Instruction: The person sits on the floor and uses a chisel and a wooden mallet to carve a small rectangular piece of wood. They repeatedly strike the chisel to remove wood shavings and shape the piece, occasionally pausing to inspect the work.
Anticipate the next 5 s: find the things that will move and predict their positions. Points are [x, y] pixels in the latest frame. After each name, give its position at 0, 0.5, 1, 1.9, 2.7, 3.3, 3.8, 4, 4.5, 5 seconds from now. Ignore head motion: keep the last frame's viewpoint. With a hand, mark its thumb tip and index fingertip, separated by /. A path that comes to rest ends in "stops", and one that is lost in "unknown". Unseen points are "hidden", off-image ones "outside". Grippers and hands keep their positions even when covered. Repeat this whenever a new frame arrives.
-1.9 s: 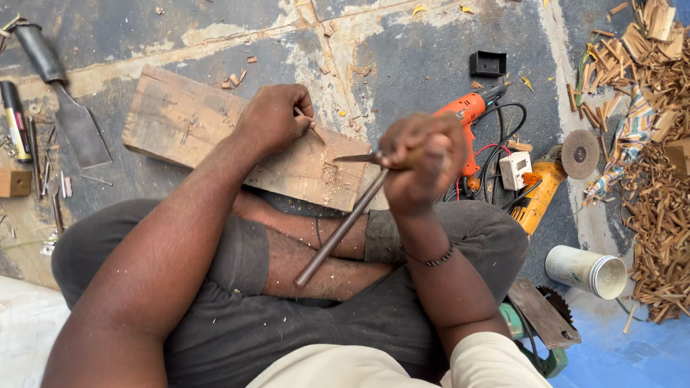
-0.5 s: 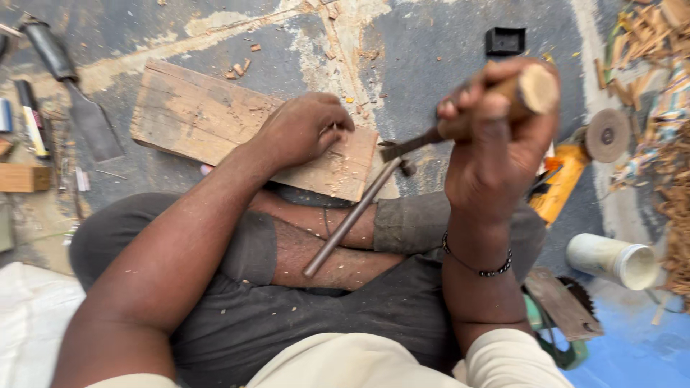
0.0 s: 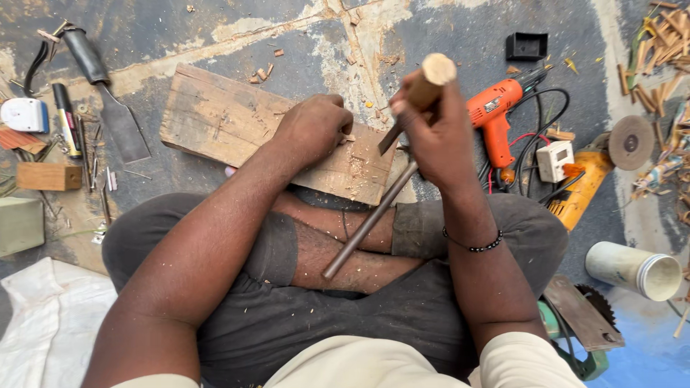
wooden-handled chisel: [413, 107] [372, 101] [381, 104] [339, 84] [356, 90] [358, 105] [359, 102] [362, 93] [351, 94] [322, 72]
metal claw hammer: [375, 214] [375, 214] [375, 214] [407, 195] [475, 130] [553, 160] [522, 140] [514, 169] [553, 149] [511, 178]
small thin wood piece: [346, 137] [353, 138] [349, 144] [342, 155] hidden hidden hidden hidden hidden [337, 144]
left hand: [342, 138]/[343, 133] [354, 142]/[358, 130] [347, 135]/[353, 124] [343, 133]/[345, 124] [342, 130]/[343, 122] [340, 137]/[341, 127] [341, 135]/[340, 125] [338, 132]/[341, 124] [337, 129]/[338, 120] [337, 123]/[330, 114]
right hand: [397, 104]/[409, 86] [368, 122]/[367, 93] [389, 143]/[397, 111] [402, 164]/[400, 152] [423, 198]/[444, 165] [555, 235]/[500, 234] [514, 199]/[534, 183] [540, 211]/[554, 189] [542, 208]/[552, 187] [480, 213]/[474, 193]

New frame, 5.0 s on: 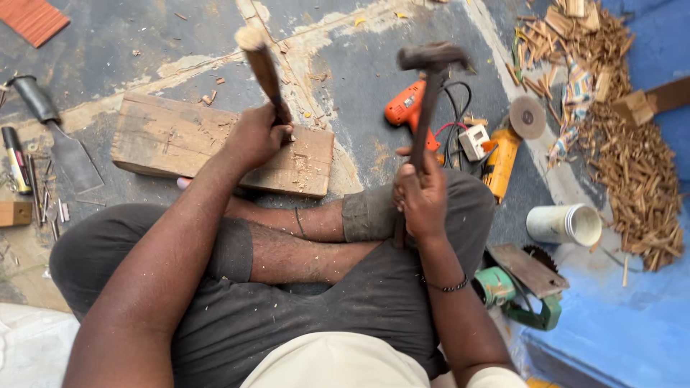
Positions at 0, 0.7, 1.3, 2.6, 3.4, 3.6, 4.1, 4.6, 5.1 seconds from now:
wooden-handled chisel: [271, 86] [300, 104] [304, 105] [309, 129] [316, 156] [313, 163] [313, 169] [308, 160] [310, 126]
metal claw hammer: [422, 129] [593, 103] [384, 92] [354, 157] [338, 155] [322, 167] stops
small thin wood piece: [289, 138] hidden hidden [268, 137] [268, 137] [270, 141] [275, 150] [270, 130] [267, 127]
left hand: [289, 126]/[282, 121] [290, 134]/[289, 128] [290, 134]/[291, 127] [316, 171]/[309, 165] [312, 186]/[302, 189] [288, 150]/[283, 143] [262, 148]/[270, 142] [272, 136]/[271, 134] [269, 131]/[271, 133]
right hand: [406, 162]/[401, 152] [538, 123]/[524, 126] [418, 113]/[435, 112] [350, 171]/[350, 149] [333, 191]/[308, 168] [331, 192]/[305, 171] [321, 174]/[300, 171] [314, 157]/[300, 151] [322, 136]/[323, 130]

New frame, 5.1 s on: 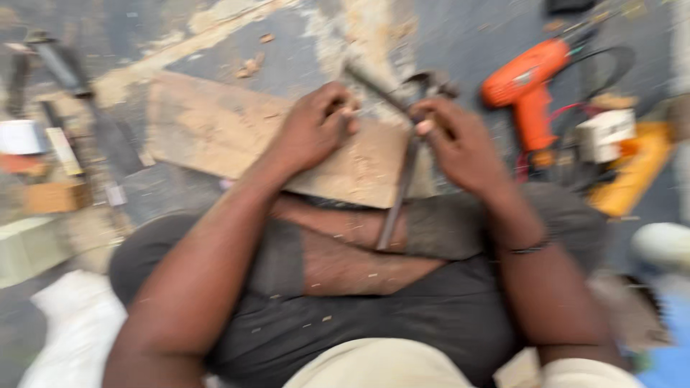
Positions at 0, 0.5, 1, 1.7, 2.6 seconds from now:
wooden-handled chisel: [402, 107] [400, 108] [405, 114] [409, 121] [403, 109]
small thin wood piece: [347, 111] [361, 119] [353, 124] [352, 123] [343, 117]
left hand: [347, 107]/[348, 108] [363, 130]/[358, 123] [354, 137]/[355, 126] [355, 135]/[349, 125] [351, 131]/[343, 125]
right hand: [416, 124]/[417, 113] [393, 143]/[396, 134] [411, 127]/[396, 132] [395, 148]/[400, 147] [396, 134]/[412, 119]

